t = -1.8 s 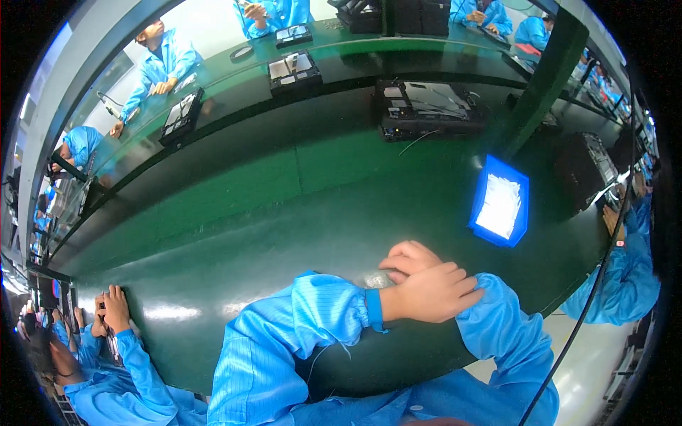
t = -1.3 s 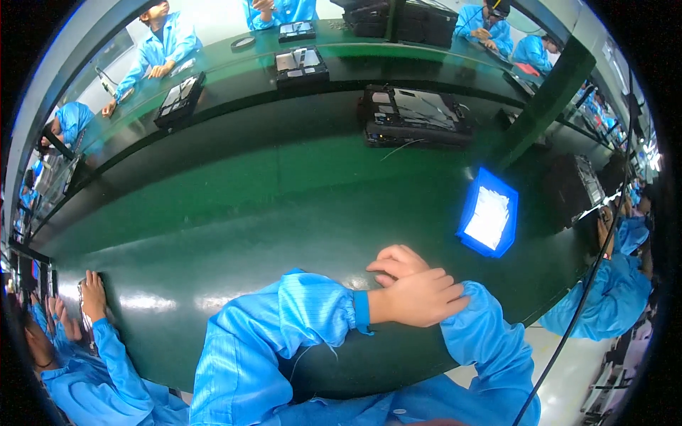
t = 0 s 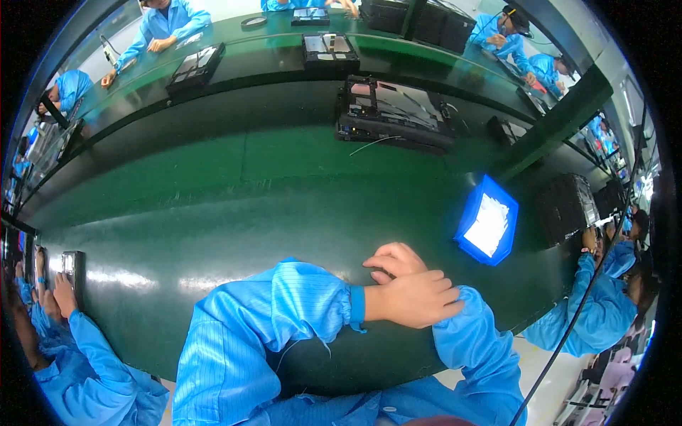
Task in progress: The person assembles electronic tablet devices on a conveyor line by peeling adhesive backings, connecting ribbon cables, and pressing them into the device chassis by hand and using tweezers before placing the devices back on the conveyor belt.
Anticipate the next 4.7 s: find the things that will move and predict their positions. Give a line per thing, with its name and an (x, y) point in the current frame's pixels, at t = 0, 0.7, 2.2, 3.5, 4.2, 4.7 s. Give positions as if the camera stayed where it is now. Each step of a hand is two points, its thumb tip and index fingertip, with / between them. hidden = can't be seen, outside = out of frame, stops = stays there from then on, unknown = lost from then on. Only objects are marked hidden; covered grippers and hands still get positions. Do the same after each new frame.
left hand: (440, 314)/(457, 303) (440, 314)/(456, 302) (442, 315)/(455, 304) (439, 317)/(460, 302) (397, 260)/(417, 258) (303, 172)/(307, 155)
right hand: (376, 278)/(368, 265) (375, 277)/(370, 264) (376, 279)/(370, 265) (376, 277)/(370, 263) (370, 206)/(364, 192) (299, 60)/(282, 51)

